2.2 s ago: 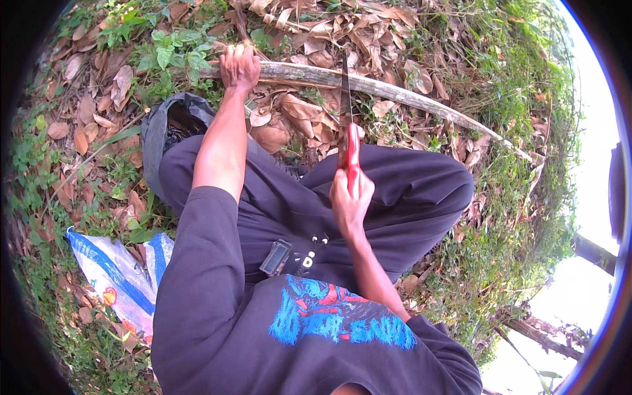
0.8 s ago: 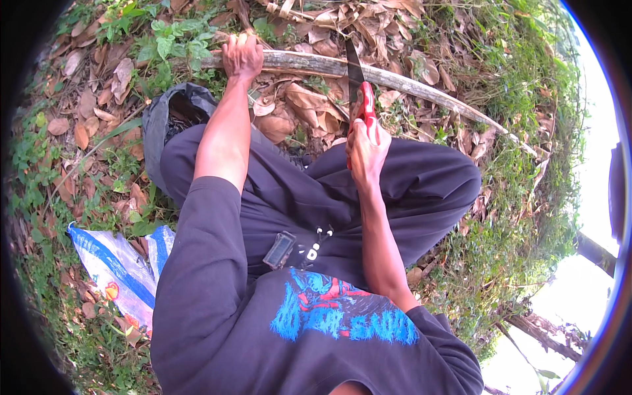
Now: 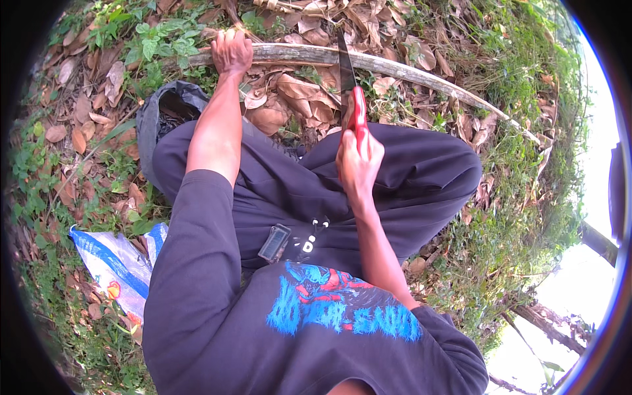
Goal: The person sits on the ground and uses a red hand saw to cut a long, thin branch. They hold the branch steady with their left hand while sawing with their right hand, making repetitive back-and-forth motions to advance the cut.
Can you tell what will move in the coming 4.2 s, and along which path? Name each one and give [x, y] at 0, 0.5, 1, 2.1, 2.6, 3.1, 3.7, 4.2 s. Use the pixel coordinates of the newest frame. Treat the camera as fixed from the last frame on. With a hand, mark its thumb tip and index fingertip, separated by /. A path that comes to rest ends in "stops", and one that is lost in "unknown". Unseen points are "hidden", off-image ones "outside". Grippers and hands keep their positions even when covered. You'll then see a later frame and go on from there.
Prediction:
red-handled hand saw: [355, 94] [349, 103] [358, 108] [355, 107] [360, 112] [353, 110] [354, 86] [355, 89]
left hand: [245, 39]/[240, 40] [245, 37]/[241, 38] [248, 38]/[243, 36] [260, 58]/[244, 34] [262, 57]/[245, 35] [263, 58]/[246, 39] [272, 57]/[246, 35] [277, 59]/[256, 41]
right hand: [344, 133]/[344, 147] [341, 152]/[341, 165] [342, 159]/[348, 167] [338, 150]/[338, 158] [349, 151]/[345, 167] [337, 155]/[335, 168] [343, 120]/[341, 133] [344, 126]/[342, 139]

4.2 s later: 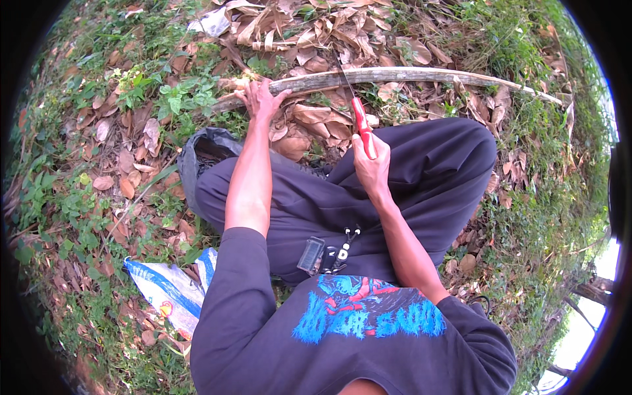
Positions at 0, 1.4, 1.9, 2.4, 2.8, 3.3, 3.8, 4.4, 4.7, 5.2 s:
red-handled hand saw: [355, 101] [357, 114] [356, 119] [356, 125] [361, 111] [357, 102] [348, 93] [348, 107] [339, 108] [358, 114]
right hand: [355, 136]/[357, 148] [355, 151]/[355, 165] [352, 158]/[354, 169] [349, 165]/[350, 178] [359, 153]/[359, 167] [357, 135]/[357, 144] [345, 125]/[348, 140] [346, 142]/[350, 155] [337, 143]/[340, 154] [357, 150]/[359, 163]

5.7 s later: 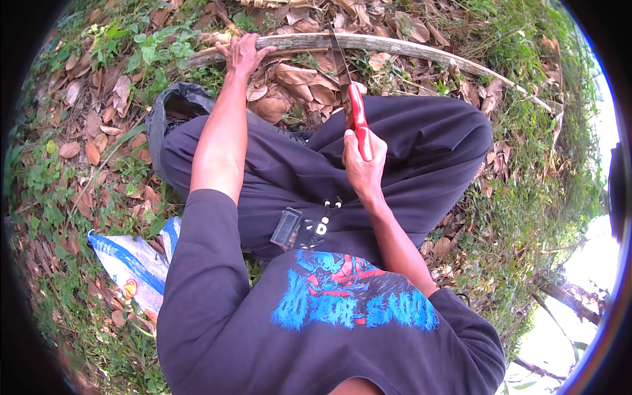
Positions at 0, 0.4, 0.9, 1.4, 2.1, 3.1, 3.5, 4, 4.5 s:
red-handled hand saw: [352, 87] [339, 56] [351, 88] [347, 69] [343, 80] [339, 65] [348, 81] [345, 88] [344, 92]
right hand: [345, 129]/[346, 146] [332, 93]/[336, 107] [341, 133]/[344, 148] [336, 112]/[337, 126] [337, 120]/[336, 133] [334, 107]/[336, 118] [342, 124]/[342, 134] [338, 132]/[339, 144] [339, 134]/[341, 148]

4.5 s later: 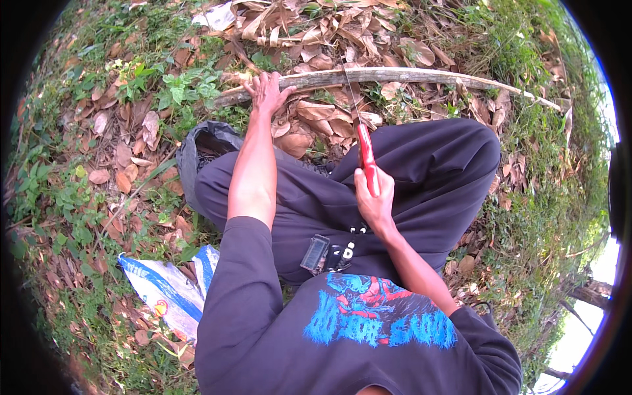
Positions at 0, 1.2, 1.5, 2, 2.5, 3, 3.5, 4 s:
red-handled hand saw: [360, 125] [362, 124] [353, 95] [354, 125] [353, 86] [358, 94] [354, 114] [358, 115]
right hand: [359, 165]/[361, 178] [358, 164]/[360, 178] [349, 133]/[352, 145] [351, 169]/[355, 183] [354, 119]/[357, 133] [357, 132]/[361, 144] [347, 152]/[350, 164] [354, 156]/[359, 168]

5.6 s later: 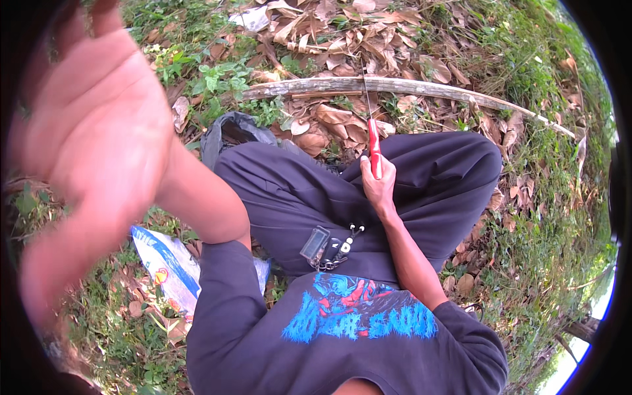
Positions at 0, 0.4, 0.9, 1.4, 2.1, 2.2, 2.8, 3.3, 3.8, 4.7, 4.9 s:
red-handled hand saw: [371, 121] [373, 120] [371, 122] [375, 122] [376, 121] [377, 121] [373, 118] [372, 119] [377, 117] [368, 113] [371, 109]

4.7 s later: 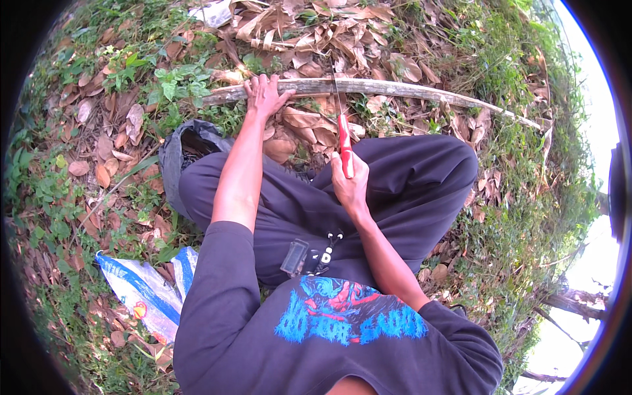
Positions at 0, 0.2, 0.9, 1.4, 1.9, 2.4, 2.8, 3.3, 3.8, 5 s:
red-handled hand saw: [341, 118] [343, 113] [347, 115] [348, 109] [345, 104] [335, 118] [340, 121] [340, 127] [338, 130] [339, 120]
right hand: [335, 154]/[337, 166] [336, 153]/[339, 164] [343, 158]/[346, 172] [345, 146]/[346, 157] [344, 137]/[346, 148] [335, 155]/[335, 166] [338, 156]/[338, 168] [336, 161]/[338, 172] [333, 165]/[335, 177] [329, 164]/[331, 166]

